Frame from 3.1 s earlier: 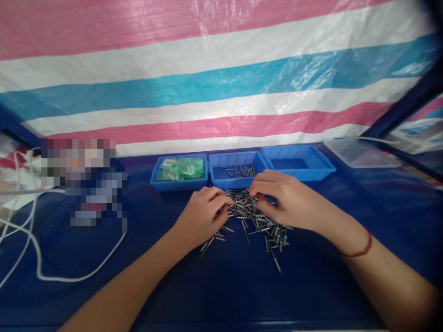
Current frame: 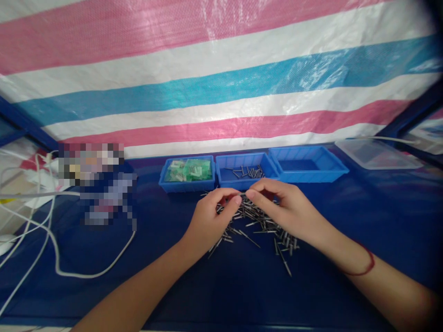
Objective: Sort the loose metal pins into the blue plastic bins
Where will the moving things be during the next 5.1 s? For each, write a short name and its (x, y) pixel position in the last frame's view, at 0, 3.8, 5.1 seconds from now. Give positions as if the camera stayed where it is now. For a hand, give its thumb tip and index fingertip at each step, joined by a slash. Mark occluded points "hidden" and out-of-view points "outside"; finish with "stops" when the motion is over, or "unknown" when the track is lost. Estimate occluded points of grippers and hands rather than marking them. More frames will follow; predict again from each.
right hand: (250, 193)/(250, 202) (235, 226)/(239, 225) (255, 197)/(255, 203)

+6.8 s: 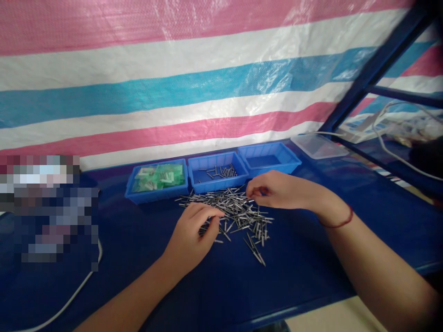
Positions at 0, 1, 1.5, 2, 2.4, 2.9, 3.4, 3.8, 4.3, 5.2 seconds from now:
metal pin: hidden (244, 184) (213, 209) (214, 203) (216, 206) hidden hidden hidden hidden hidden
left hand: (217, 219)/(225, 218) (221, 224)/(224, 210) (209, 211)/(210, 209) (207, 210)/(210, 207) (210, 210)/(213, 208) (203, 212)/(210, 207) (214, 223)/(221, 217) (214, 223)/(220, 216) (214, 223)/(220, 216) (214, 212)/(214, 211)
right hand: (260, 201)/(254, 206) (252, 190)/(250, 190) (212, 213)/(211, 214) (217, 208)/(217, 206) (220, 208)/(224, 210) (225, 177)/(222, 172) (230, 216)/(228, 222) (224, 215)/(227, 217) (227, 212)/(229, 215) (217, 213)/(221, 219)

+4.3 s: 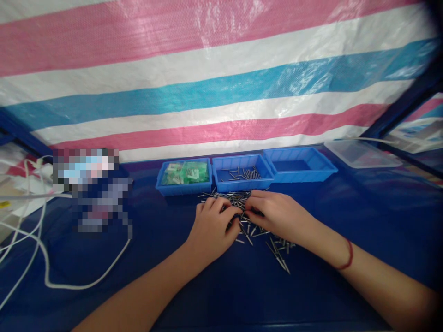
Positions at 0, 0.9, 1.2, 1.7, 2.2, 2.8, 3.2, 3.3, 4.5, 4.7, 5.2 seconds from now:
metal pin: hidden (240, 205) (239, 203) (239, 199) (236, 175) hidden hidden hidden hidden hidden hidden
left hand: (236, 221)/(242, 215) (238, 210)/(238, 208) (234, 206)/(235, 206) (230, 204)/(235, 202) (226, 207)/(232, 192) (223, 214)/(233, 212) (233, 219)/(242, 218) (233, 219)/(242, 217) (239, 211)/(239, 200) (237, 208)/(236, 205) (232, 206)/(236, 205)
right hand: (249, 211)/(251, 215) (241, 211)/(245, 217) (240, 208)/(237, 215) (244, 205)/(243, 203) (242, 179)/(242, 181) (252, 211)/(247, 217) (246, 213)/(249, 213) (247, 212)/(249, 214) (240, 208)/(242, 213) (238, 206)/(237, 212) (234, 208)/(235, 218)

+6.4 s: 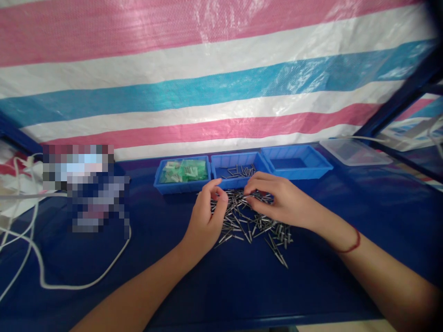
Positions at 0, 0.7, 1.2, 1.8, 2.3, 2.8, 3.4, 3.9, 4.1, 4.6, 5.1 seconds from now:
metal pin: hidden hidden hidden hidden hidden (238, 200) (236, 200) (236, 199) (239, 169) hidden hidden
metal pin: hidden hidden hidden hidden hidden hidden hidden hidden hidden (258, 216) (244, 196)
left hand: (223, 196)/(222, 182) (218, 192)/(221, 185) (219, 193)/(224, 187) (223, 196)/(228, 191) (226, 199)/(230, 194) (237, 209)/(236, 203) (232, 204)/(236, 203) (231, 202)/(235, 202) (226, 197)/(229, 190) (230, 201)/(235, 197) (237, 209)/(239, 204)
right hand: (249, 197)/(244, 199) (261, 215)/(254, 220) (261, 212)/(257, 219) (257, 214)/(256, 217) (252, 212)/(253, 214) (242, 204)/(242, 205) (238, 202)/(236, 204) (240, 200)/(243, 204) (244, 177)/(243, 172) (261, 216)/(260, 220) (252, 198)/(251, 204)

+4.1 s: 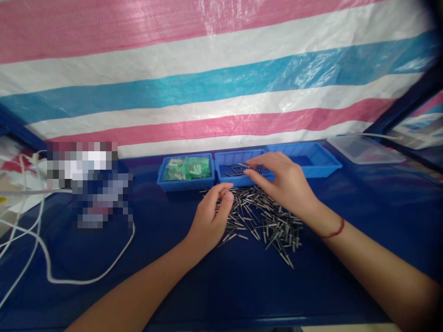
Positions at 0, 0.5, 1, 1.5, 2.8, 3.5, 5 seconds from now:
metal pin: hidden (263, 215) (249, 194) (241, 198) hidden hidden hidden
left hand: (230, 195)/(234, 188) (234, 199)/(239, 196) (241, 208)/(244, 202) (237, 204)/(239, 203) (236, 203)/(241, 199) (267, 248)/(272, 237) (253, 224)/(251, 225)
right hand: (249, 175)/(248, 170) (266, 215)/(265, 219) (257, 197)/(256, 203) (241, 197)/(244, 209) (257, 186)/(253, 184) (267, 213)/(265, 218) (277, 224)/(278, 228)

